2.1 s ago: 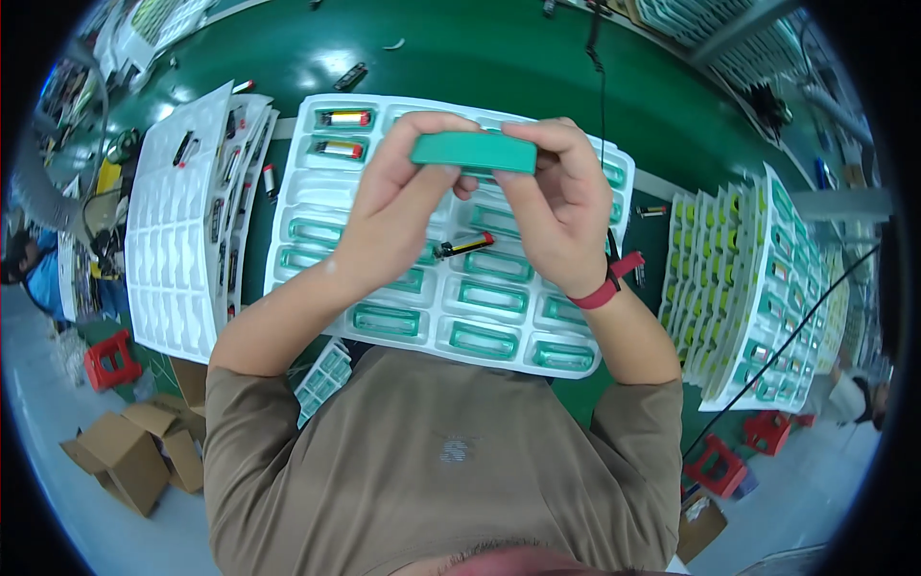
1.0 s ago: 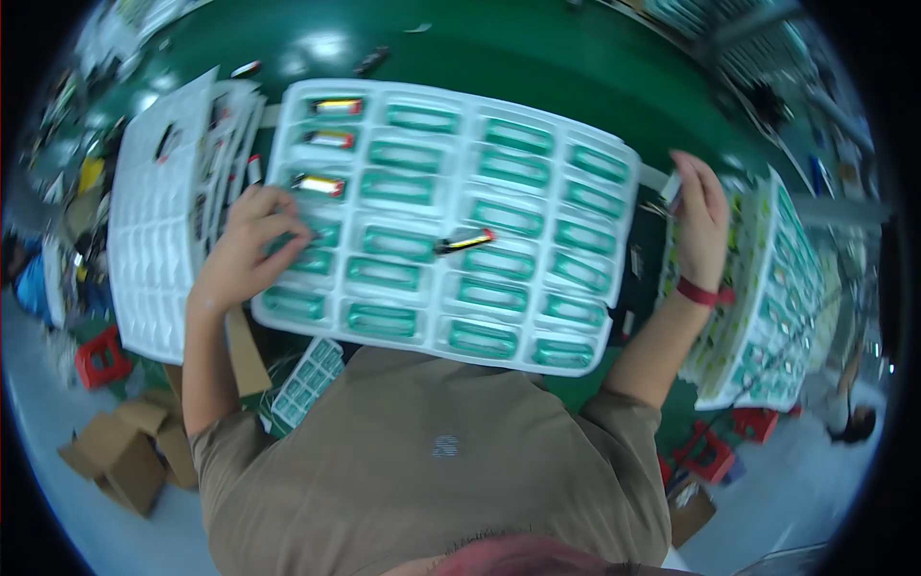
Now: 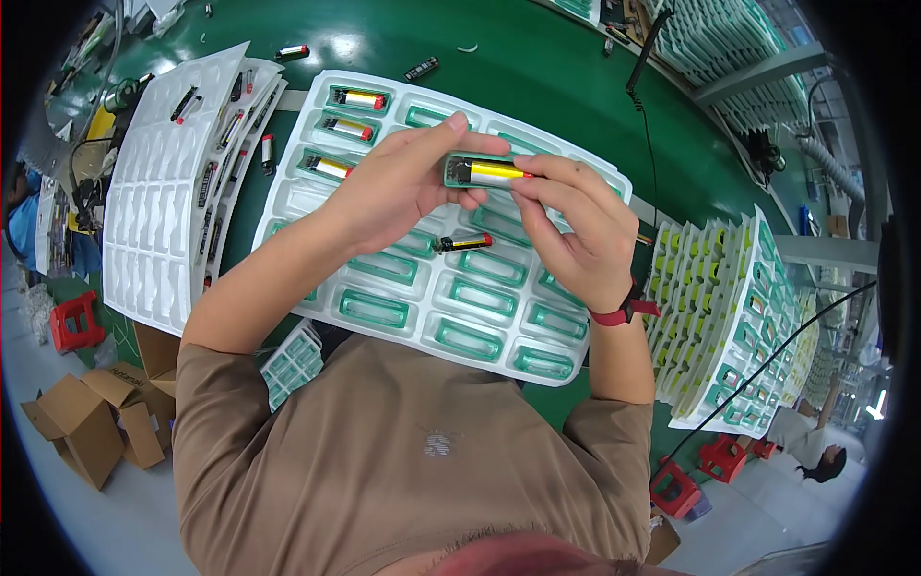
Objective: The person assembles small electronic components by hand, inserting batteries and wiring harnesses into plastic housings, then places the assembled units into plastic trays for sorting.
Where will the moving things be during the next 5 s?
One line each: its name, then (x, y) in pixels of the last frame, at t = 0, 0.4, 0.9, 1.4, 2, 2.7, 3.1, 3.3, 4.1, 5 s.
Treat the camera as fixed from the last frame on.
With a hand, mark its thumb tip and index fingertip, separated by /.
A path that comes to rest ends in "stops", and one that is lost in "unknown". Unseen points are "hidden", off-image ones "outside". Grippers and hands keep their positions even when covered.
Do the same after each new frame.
green plastic housing: (486, 171) (481, 171) (497, 186) (503, 174) (494, 172) (311, 176) (295, 202) stops
green plastic housing: (281, 230) (281, 230) (281, 230) (281, 230) (281, 230) (281, 230) (281, 230) (283, 237) (413, 169) (461, 174)
battery module with red cap: (491, 173) (494, 169) (504, 190) (505, 186) (412, 178) (311, 178) (300, 205) stops
battery module with red cap: (420, 68) (420, 68) (420, 68) (420, 68) (420, 68) (420, 68) (486, 69) (454, 53) (449, 195) hidden
left hand: (458, 117)/(499, 150) (469, 142)/(508, 153) (468, 185)/(493, 162) (472, 186)/(494, 158) (461, 174)/(483, 143) (300, 189)/(312, 164) (290, 240)/(295, 221) (284, 253)/(292, 237) (395, 132)/(440, 139) (435, 187)/(460, 150)
right hand: (526, 198)/(526, 182) (528, 199)/(523, 180) (509, 219)/(510, 170) (522, 200)/(526, 164) (505, 197)/(504, 161) (509, 86)/(493, 64) (518, 85)/(515, 74) (532, 87)/(527, 72) (530, 200)/(532, 180) (501, 198)/(508, 162)

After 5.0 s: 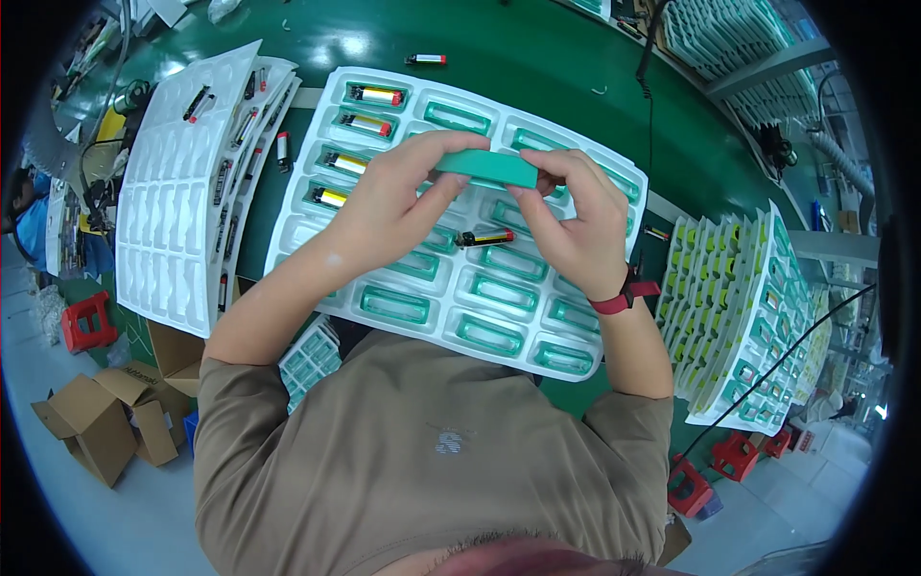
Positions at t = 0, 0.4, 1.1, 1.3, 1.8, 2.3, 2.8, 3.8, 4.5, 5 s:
green plastic housing: (486, 168) (479, 200) (429, 205) (445, 210) (483, 166) (498, 162) (326, 230) (317, 236) stops
green plastic housing: (316, 283) (316, 283) (316, 283) (316, 283) (316, 283) (316, 283) (316, 283) (318, 209) (478, 187) (480, 178)
battery module with red cap: hidden hidden hidden hidden (472, 156) (496, 163) (329, 231) stops
battery module with red cap: (426, 59) (426, 59) (426, 59) (426, 59) (426, 59) (426, 59) (501, 77) (476, 185) (481, 189) (396, 231)
left hand: (456, 182)/(482, 145) (418, 206)/(472, 172) (398, 214)/(426, 181) (399, 209)/(428, 176) (456, 178)/(484, 97) (472, 185)/(499, 108) (311, 229)/(318, 207) (304, 204)/(320, 183) (447, 165)/(484, 164) (455, 189)/(475, 159)
right hand: (522, 193)/(529, 157) (512, 216)/(512, 184) (478, 222)/(449, 178) (485, 216)/(461, 182) (487, 172)/(493, 129) (486, 177)/(490, 129) (510, 87)/(500, 66) (517, 203)/(509, 178) (521, 216)/(508, 197) (511, 202)/(513, 156)

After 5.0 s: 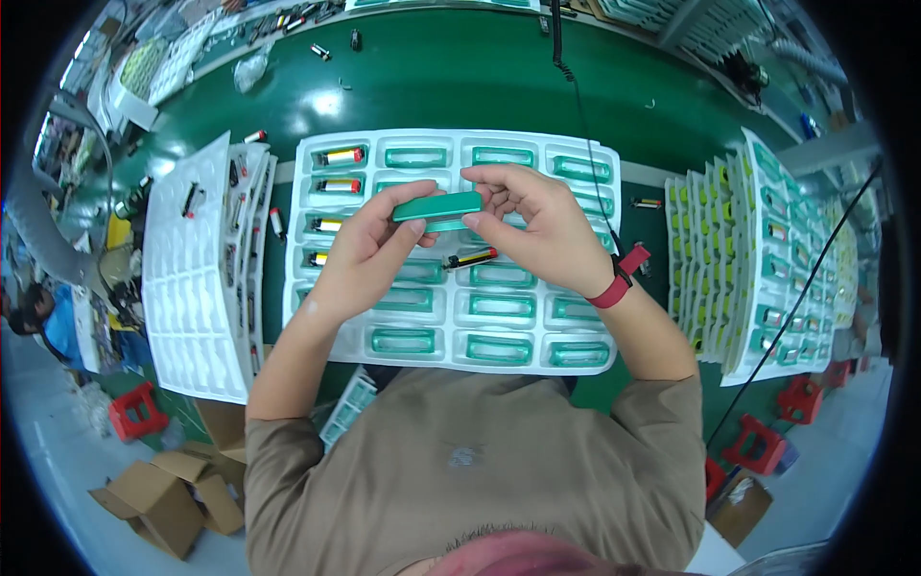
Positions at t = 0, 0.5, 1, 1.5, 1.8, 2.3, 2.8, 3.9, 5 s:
green plastic housing: (437, 210) (439, 234) (321, 341) (330, 339) stops
green plastic housing: (416, 157) (416, 157) (416, 157) (416, 157) (417, 160) (455, 168) (475, 180) (489, 218) (419, 158)
green plastic housing: (401, 186) (401, 186) (401, 186) (401, 186) (401, 186) hidden hidden hidden (410, 162)
battery module with red cap: (384, 272) (346, 312) (319, 341) (331, 340) stops
battery module with red cap: (648, 203) (648, 203) (639, 200) (648, 151) (594, 144) (512, 175) (479, 180) hidden (421, 158)
left hand: (422, 226)/(434, 193) (403, 249)/(428, 215) (298, 348)/(304, 326) (319, 275)/(322, 262) (397, 168)/(403, 158) (426, 147)/(451, 145) (442, 150)/(480, 156) (436, 220)/(472, 193) (395, 168)/(401, 165)
right hand: (474, 223)/(463, 180) (477, 252)/(455, 220) (647, 182)/(637, 167) (646, 161)/(646, 140) (619, 153)/(601, 125) (554, 184)/(543, 166) (523, 197)/(509, 180) (501, 240)/(495, 201) (469, 262)/(471, 250)

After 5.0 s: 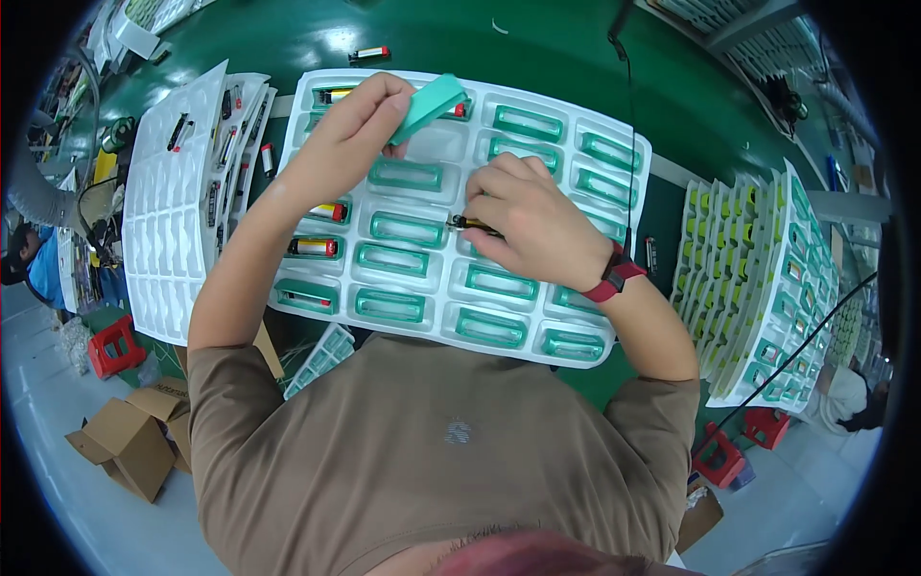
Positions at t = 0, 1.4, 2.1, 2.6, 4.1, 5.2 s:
green plastic housing: (426, 108) (490, 148) (488, 179) (478, 202) (422, 131) (422, 131)
green plastic housing: (404, 174) hidden hidden hidden (415, 121) (520, 139)
battery module with red cap: (476, 225) (492, 146) hidden hidden (421, 130) (421, 130)
battery module with red cap: (368, 55) (368, 55) (368, 55) (368, 55) (479, 62) (523, 143)
left hand: (409, 113)/(415, 110) (473, 154)/(497, 130) (424, 182)/(472, 154) (435, 207)/(464, 180) (383, 106)/(419, 90) (474, 140)/(496, 120)
right hand: (476, 230)/(480, 216) (530, 160)/(531, 128) (533, 206)/(508, 157) (504, 234)/(492, 195) (496, 64)/(491, 58) (534, 194)/(536, 168)

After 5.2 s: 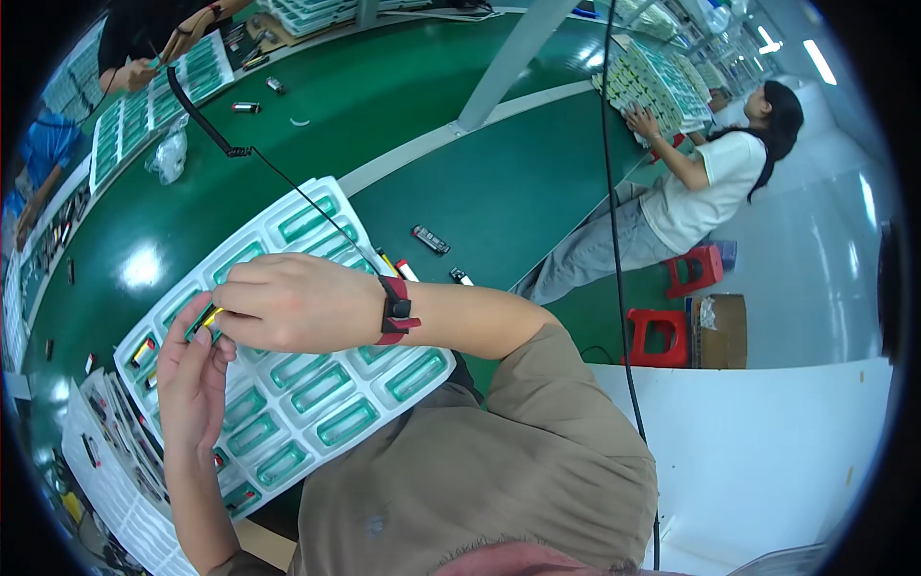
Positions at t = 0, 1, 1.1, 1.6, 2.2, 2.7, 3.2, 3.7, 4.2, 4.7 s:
green plastic housing: (203, 320) (248, 354) (251, 355) (210, 371) (215, 381) stops
green plastic housing: (242, 409) (242, 409) (242, 409) (242, 409) (207, 408) (209, 360) (239, 319) (232, 321) (233, 315) (255, 325)
battery module with red cap: (209, 318) hidden hidden (209, 372) (217, 378) stops
battery module with red cap: (430, 239) (430, 239) (430, 239) (430, 239) (425, 239) (366, 224) (257, 290) (213, 341) (219, 331) (223, 342)
left hand: (203, 331)/(210, 297) (227, 373)/(236, 325) (229, 369)/(232, 320) (229, 418)/(224, 402) (204, 420)/(199, 408) (207, 386)/(206, 338) (200, 346)/(216, 306) (183, 344)/(218, 301) (183, 332)/(221, 297) (232, 355)/(227, 319)
right hand: (254, 333)/(234, 320) (294, 343)/(249, 328) (292, 339)/(246, 326) (215, 354)/(214, 340) (434, 230)/(434, 214) (382, 224)/(370, 190) (299, 276)/(271, 257) (254, 314)/(239, 310) (263, 308)/(245, 305) (276, 330)/(248, 307)

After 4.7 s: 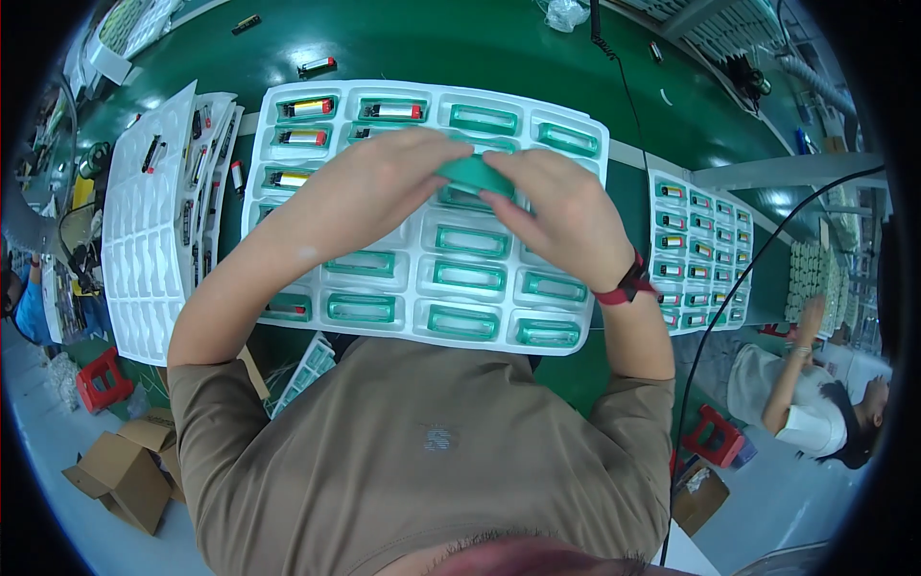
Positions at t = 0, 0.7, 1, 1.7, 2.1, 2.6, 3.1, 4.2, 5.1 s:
green plastic housing: (476, 176) (469, 181) (470, 202) (483, 183) (481, 165) (485, 158) (467, 148) (463, 149) (482, 242)
battery module with red cap: (477, 164) (474, 183) (473, 191) (476, 172) (477, 162) (484, 164) (494, 168) hidden (510, 203)
left hand: (434, 179)/(462, 148) (424, 189)/(464, 144) (421, 215)/(462, 159) (452, 208)/(483, 114) (465, 212)/(461, 113) (470, 192)/(463, 106) (448, 153)/(461, 131) (430, 153)/(439, 115) (464, 246)/(493, 216)
right hand: (499, 198)/(499, 158) (492, 212)/(499, 173) (502, 219)/(507, 193) (480, 198)/(481, 141) (471, 172)/(459, 136) (490, 165)/(485, 114) (472, 165)/(478, 93) (475, 159)/(496, 120) (487, 248)/(537, 181)

